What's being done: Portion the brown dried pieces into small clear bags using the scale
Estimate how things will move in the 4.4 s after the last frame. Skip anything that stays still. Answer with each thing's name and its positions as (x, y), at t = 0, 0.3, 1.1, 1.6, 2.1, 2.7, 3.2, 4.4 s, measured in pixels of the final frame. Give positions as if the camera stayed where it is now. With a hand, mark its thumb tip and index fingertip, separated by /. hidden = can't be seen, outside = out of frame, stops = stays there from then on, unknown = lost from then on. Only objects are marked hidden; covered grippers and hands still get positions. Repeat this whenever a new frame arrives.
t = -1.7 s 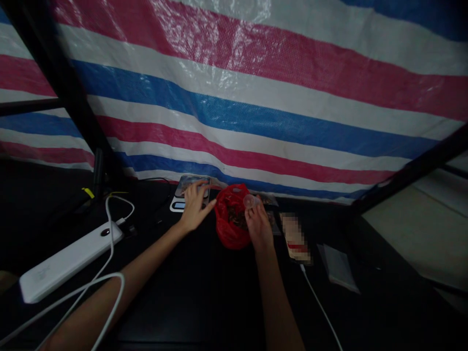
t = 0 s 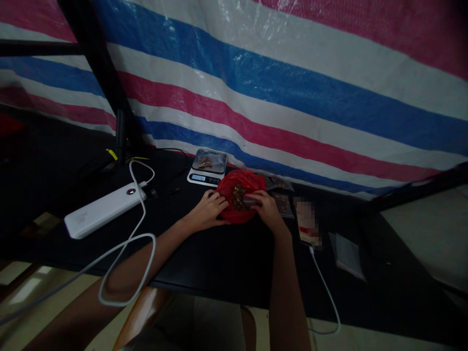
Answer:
red plastic bag of brown dried pieces: (238, 196) (236, 195) (234, 199) (241, 207) stops
small clear plastic cup: (249, 200) (243, 204) (244, 193) (254, 188) (256, 186) (251, 185) (239, 188) (254, 186)
small clear zip bag with brown pieces: (209, 162) (209, 162) (209, 162) (212, 159) (212, 158) (228, 198) (224, 195) (214, 160)
left hand: (230, 222)/(228, 209) (223, 207)/(225, 204) (224, 217)/(232, 216) (215, 175)/(217, 165) (222, 164)/(223, 155) (229, 198)/(238, 192) (228, 198)/(237, 193) (220, 164)/(221, 156)
right hand: (255, 206)/(244, 195) (248, 208)/(235, 199) (245, 200)/(244, 187) (257, 194)/(257, 182) (261, 192)/(261, 184) (258, 191)/(257, 183) (244, 194)/(243, 182) (261, 188)/(261, 180)

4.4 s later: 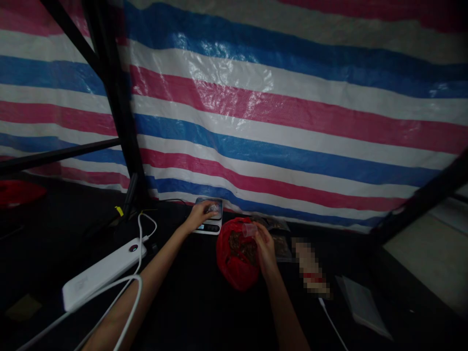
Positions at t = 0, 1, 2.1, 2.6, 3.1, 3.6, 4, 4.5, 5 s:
red plastic bag of brown dried pieces: (238, 253) (237, 248) (240, 248) (236, 246) (226, 248) (221, 249) (238, 259) (234, 264) (234, 264)
small clear plastic cup: (250, 230) (241, 235) (252, 252) (248, 253) (234, 263) (227, 251) (241, 236) (245, 235) (247, 229)
small clear zip bag with brown pieces: (212, 209) (208, 210) (208, 210) (208, 210) (208, 210) (208, 210) (208, 210) (211, 209) (225, 236)
left hand: (218, 212)/(218, 204) (222, 247)/(223, 244) (225, 247)/(227, 237) (222, 245)/(220, 234) (216, 240)/(213, 230) (211, 243)/(208, 232) (222, 250)/(219, 237) (221, 214)/(218, 204) (231, 241)/(236, 232)
right hand: (256, 231)/(255, 224) (246, 237)/(242, 229) (256, 254)/(246, 253) (250, 261)/(243, 249) (228, 275)/(223, 260) (228, 260)/(226, 244) (242, 243)/(241, 229) (245, 242)/(245, 229) (247, 239)/(248, 226)

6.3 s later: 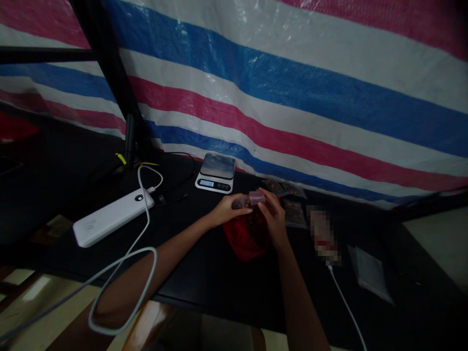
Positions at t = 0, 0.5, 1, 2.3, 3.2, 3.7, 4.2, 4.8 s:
small clear plastic cup: (257, 198) (275, 194) (279, 194) hidden (296, 247) (283, 242) stops
small clear zip bag with brown pieces: (241, 203) (219, 180) (223, 165) (216, 167) stops
left hand: (252, 211)/(250, 205) (226, 177)/(231, 173) (231, 172)/(228, 156) (250, 221)/(248, 196) (245, 216)/(245, 203) (230, 197)/(226, 180) (212, 169)/(211, 157) (211, 174)/(213, 162)
right hand: (260, 203)/(259, 190) (281, 198)/(282, 188) (286, 200)/(285, 190) unknown

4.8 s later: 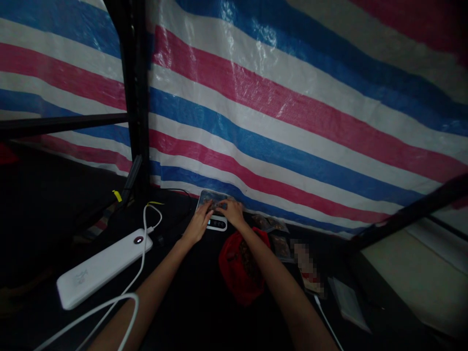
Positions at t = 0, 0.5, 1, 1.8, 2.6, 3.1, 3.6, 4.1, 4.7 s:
left hand: (212, 213)/(213, 202) (214, 215)/(216, 203) (213, 216)/(215, 204) (213, 214)/(215, 207) (208, 208)/(211, 205) (200, 204)/(205, 207) (202, 205)/(207, 210) (205, 207)/(207, 212) (202, 204)/(206, 211)
right hand: (218, 208)/(219, 205) (221, 209)/(218, 208) (220, 209)/(216, 209) (224, 210)/(219, 211) (236, 210)/(230, 211) (258, 262)/(249, 262) (257, 261)/(246, 257) (242, 255)/(238, 256) (228, 211)/(226, 206)

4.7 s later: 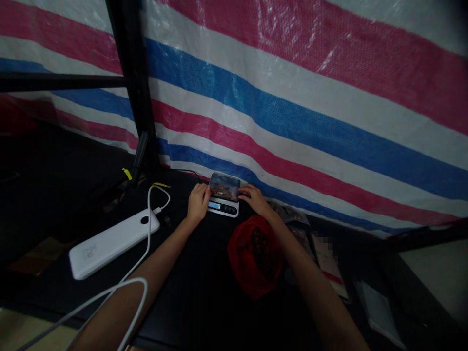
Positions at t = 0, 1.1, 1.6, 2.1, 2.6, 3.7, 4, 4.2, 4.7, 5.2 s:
small clear zip bag with brown pieces: (224, 188) (224, 188) (224, 188) (224, 188) (227, 188) (253, 248) (250, 248) (254, 251) (258, 251) (254, 252)
left hand: (209, 188)/(214, 195) (208, 187)/(213, 194) (208, 187)/(214, 194) (211, 190)/(215, 195) (233, 197)/(236, 191) (253, 234)/(251, 236) (250, 231)/(249, 232) (255, 234)/(254, 237) (256, 240)/(254, 238) (255, 239)/(254, 238)
right hand: (239, 196)/(236, 191) (267, 244)/(264, 240) (275, 243)/(273, 241) (279, 244)/(271, 237) (280, 241)/(271, 235) (264, 246)/(261, 247) (264, 245)/(261, 245) (265, 245)/(263, 245) (266, 243)/(261, 241) (263, 243)/(259, 244)

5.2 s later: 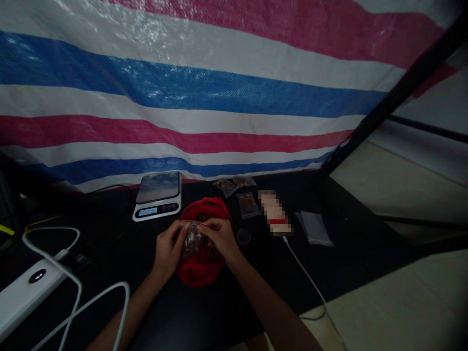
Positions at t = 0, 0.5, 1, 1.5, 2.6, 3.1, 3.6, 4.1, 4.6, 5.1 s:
small clear zip bag with brown pieces: (193, 240) (188, 237) (191, 240) (189, 240) (222, 188) (227, 198) (227, 198) hidden hidden hidden
empty clear zip bag: hidden hidden hidden hidden hidden (310, 227) (314, 228) (205, 197) (179, 203) (175, 211)
left hand: (189, 227)/(193, 226) (187, 224)/(186, 227) (188, 228)/(186, 228) (189, 227)/(186, 227) (162, 222)/(176, 224) (174, 225)/(184, 228) (178, 226)/(185, 231) (199, 235)/(199, 226) (187, 222)/(190, 212) (185, 223)/(189, 222)
right hand: (199, 227)/(199, 229) (196, 224)/(194, 226) (195, 223)/(191, 224) (194, 223)/(192, 224) (237, 181)/(237, 175) (312, 229)/(315, 218) (319, 234)/(319, 235) (215, 212)/(214, 209) (189, 218)/(189, 218) (193, 220)/(187, 215)

